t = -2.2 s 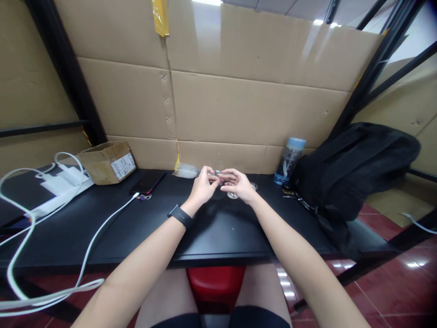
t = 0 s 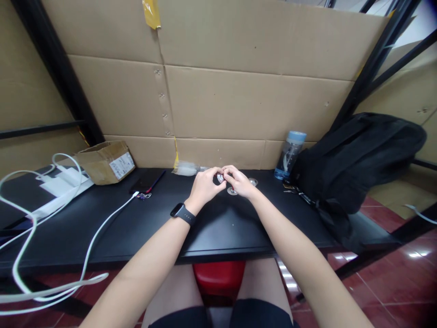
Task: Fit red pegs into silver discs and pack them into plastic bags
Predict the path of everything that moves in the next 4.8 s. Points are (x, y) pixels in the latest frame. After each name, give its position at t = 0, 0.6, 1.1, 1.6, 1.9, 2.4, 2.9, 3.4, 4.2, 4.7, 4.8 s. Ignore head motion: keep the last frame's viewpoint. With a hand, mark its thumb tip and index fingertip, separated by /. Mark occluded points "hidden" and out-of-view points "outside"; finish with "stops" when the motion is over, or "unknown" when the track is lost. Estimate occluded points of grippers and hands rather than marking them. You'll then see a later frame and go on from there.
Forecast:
silver disc: (221, 178) (218, 176) (222, 183) (219, 179) (220, 179) (226, 178) (229, 176) stops
silver disc with red peg: (232, 190) (232, 190) (229, 188) (221, 180) (221, 179) (227, 179) (231, 177) stops
left hand: (224, 181)/(225, 175) (223, 182)/(222, 181) (219, 183)/(220, 185) (218, 180)/(218, 181) (216, 177)/(216, 178) (185, 180)/(189, 178) (183, 175)/(187, 171) (181, 176)/(186, 173) (183, 175)/(185, 171) (184, 175)/(185, 175) (186, 176)/(186, 175)
right hand: (223, 175)/(225, 179) (223, 177)/(225, 178) (229, 187)/(229, 187) (221, 179)/(220, 174) (220, 184)/(221, 174) (224, 183)/(225, 175) (228, 179)/(229, 172) stops

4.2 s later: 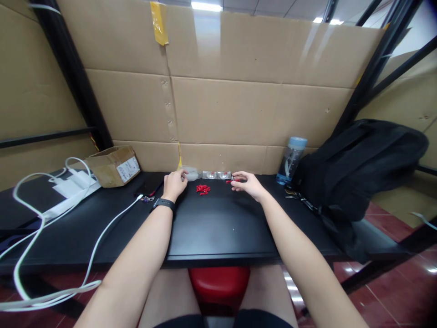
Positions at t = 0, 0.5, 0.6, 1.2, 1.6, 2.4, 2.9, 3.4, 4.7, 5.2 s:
silver disc: (232, 180) (232, 180) (232, 179) (233, 179) (239, 172) (245, 189) (241, 190) (235, 187) (230, 192) (229, 191)
silver disc with red peg: (234, 181) (234, 181) (234, 180) (235, 180) (241, 173) (247, 189) (243, 190) (237, 187) (230, 192) (229, 191)
red peg: (228, 182) (228, 181) (228, 182) (229, 181) (235, 176) hidden hidden hidden hidden hidden
small clear plastic bag: hidden hidden hidden (188, 172) (225, 182) (229, 188) stops
left hand: (186, 179)/(189, 175) (187, 179)/(188, 179) (189, 180)/(189, 179) (185, 174)/(185, 175) (221, 187)/(222, 188) (234, 208)/(238, 201) (231, 206)/(240, 203) (230, 206)/(240, 203) (224, 190)/(219, 197) (226, 195)/(226, 191)
right hand: (231, 183)/(232, 176) (231, 183)/(232, 176) (231, 183)/(232, 176) (232, 183)/(233, 175) (237, 176)/(240, 170) (243, 199)/(244, 193) (238, 200)/(239, 194) (235, 193)/(232, 186) (235, 190)/(238, 192) (233, 196)/(228, 188)

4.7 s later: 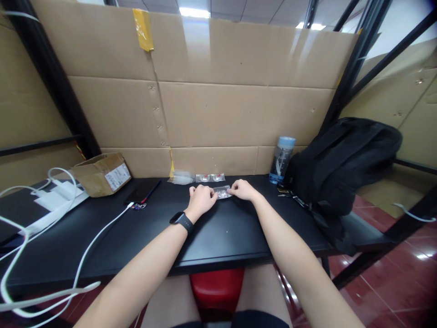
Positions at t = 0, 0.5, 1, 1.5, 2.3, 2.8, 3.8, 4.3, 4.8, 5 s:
silver disc: (223, 194) (222, 194) (222, 196) (224, 190) (230, 177) stops
silver disc with red peg: (223, 194) (222, 194) (223, 196) (224, 190) (231, 177) stops
small clear plastic bag: (222, 192) (221, 193) (221, 196) (223, 189) (229, 177) stops
silver disc: hidden hidden hidden hidden (244, 187) (244, 185) (231, 181) (211, 184) stops
red peg: hidden hidden hidden hidden hidden (203, 195) (210, 190) (209, 184) (209, 186) (211, 187)
left hand: (217, 193)/(213, 200) (219, 197)/(219, 193) (215, 193)/(216, 186) (213, 192)/(212, 196) (197, 199)/(196, 197) (202, 194)/(202, 197) (210, 190)/(210, 191) (210, 187)/(212, 186) stops
right hand: (228, 192)/(232, 194) (226, 198)/(221, 190) (228, 194)/(225, 189) (226, 193)/(224, 191) (241, 190)/(241, 184) (239, 193)/(240, 186) (228, 182)/(226, 177) (209, 192)/(212, 180) (209, 194)/(211, 183) (211, 185)/(213, 185)

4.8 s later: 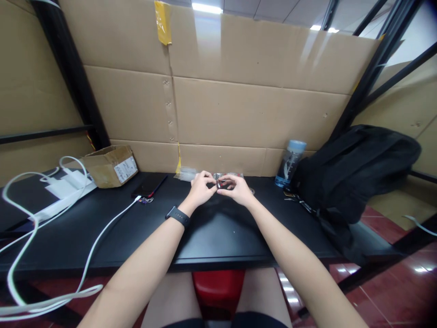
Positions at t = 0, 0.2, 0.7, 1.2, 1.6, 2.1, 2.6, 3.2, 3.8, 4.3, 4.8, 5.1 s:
silver disc: (219, 184) (222, 183) (225, 187) (223, 190) (229, 199) stops
red peg: (217, 185) (219, 186) (224, 188) (224, 190) (229, 197) (229, 197) (229, 197) (229, 197) (229, 197) (229, 197) (228, 193) (227, 190)
silver disc: hidden hidden hidden hidden (243, 186) (247, 189) (247, 188) (228, 182) (222, 183) (223, 182) (219, 188) (217, 191)
red peg: hidden hidden hidden hidden hidden (207, 191) (214, 186) (221, 183) (220, 184) (221, 185) (220, 188) (217, 188)
left hand: (217, 186)/(218, 185) (218, 184)/(218, 185) (215, 179)/(216, 178) (220, 196)/(222, 183) (205, 191)/(207, 191) (206, 194)/(208, 195) (211, 187)/(212, 187) (219, 184)/(219, 186) (219, 183)/(220, 185) (221, 184)/(221, 184) (224, 191)/(223, 189) (219, 189)/(220, 190)
right hand: (217, 192)/(219, 181) (220, 184)/(221, 184) (226, 184)/(227, 188) (227, 186)/(227, 189) (239, 191)/(240, 188) (246, 193)/(246, 187) (247, 193)/(244, 185) (227, 192)/(227, 178) (220, 193)/(223, 179) (224, 184)/(225, 188) (223, 186)/(223, 189) (228, 197)/(226, 193)

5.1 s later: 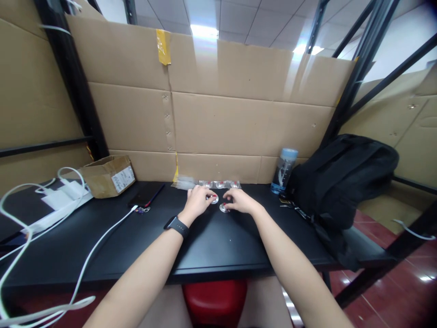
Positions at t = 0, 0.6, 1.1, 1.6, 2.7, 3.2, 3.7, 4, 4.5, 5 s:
silver disc: (225, 208) (220, 196) (219, 194) (234, 190) (238, 187) (238, 186) (236, 196) (236, 196) (230, 200) (226, 198)
silver disc: (214, 199) (217, 195) (217, 194) (233, 189) (236, 187) (237, 185) (234, 196) (235, 196) (229, 200) (225, 198)
small clear plastic bag: hidden hidden hidden hidden (190, 176) (235, 207) (223, 197) stops
left hand: (216, 197)/(217, 198) (215, 194)/(215, 196) (217, 195)/(217, 195) (190, 196)/(192, 194) (189, 183)/(190, 176) (223, 218)/(223, 219) (225, 212)/(227, 205) (222, 213)/(229, 209) stops
right hand: (225, 205)/(223, 201) (218, 195)/(221, 196) (218, 195)/(217, 189) (229, 193)/(229, 185) (232, 191)/(232, 184) (234, 191)/(233, 183) (233, 208)/(232, 199) (232, 208)/(232, 199) (229, 208)/(230, 204) (225, 199)/(228, 196)

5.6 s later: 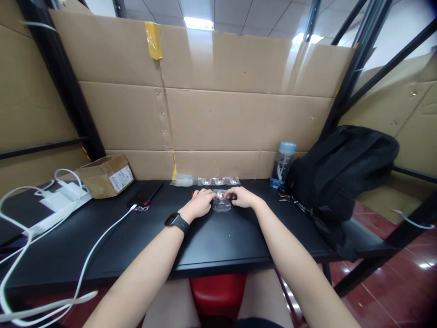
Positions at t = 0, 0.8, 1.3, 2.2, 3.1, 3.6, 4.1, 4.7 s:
silver disc: (221, 196) (220, 194) (220, 193) (220, 192) (219, 194) (220, 193) (231, 179) (232, 181)
silver disc: (220, 196) (219, 194) (219, 193) (220, 192) (218, 194) (219, 193) (230, 179) (232, 181)
small clear plastic bag: (221, 201) (220, 198) (220, 193) (220, 188) (219, 193) (220, 193) (230, 179) (232, 181)
left hand: (209, 202)/(218, 200) (210, 204)/(217, 202) (214, 195)/(213, 199) (215, 193)/(213, 197) (213, 197)/(215, 190) (213, 196)/(214, 187) (198, 189)/(200, 184) (201, 195)/(202, 194)
right hand: (233, 202)/(224, 199) (229, 202)/(225, 201) (228, 194)/(228, 199) (228, 189)/(228, 195) (225, 195)/(224, 188) (225, 195)/(224, 186) (235, 180)/(235, 174) (237, 184)/(238, 181)

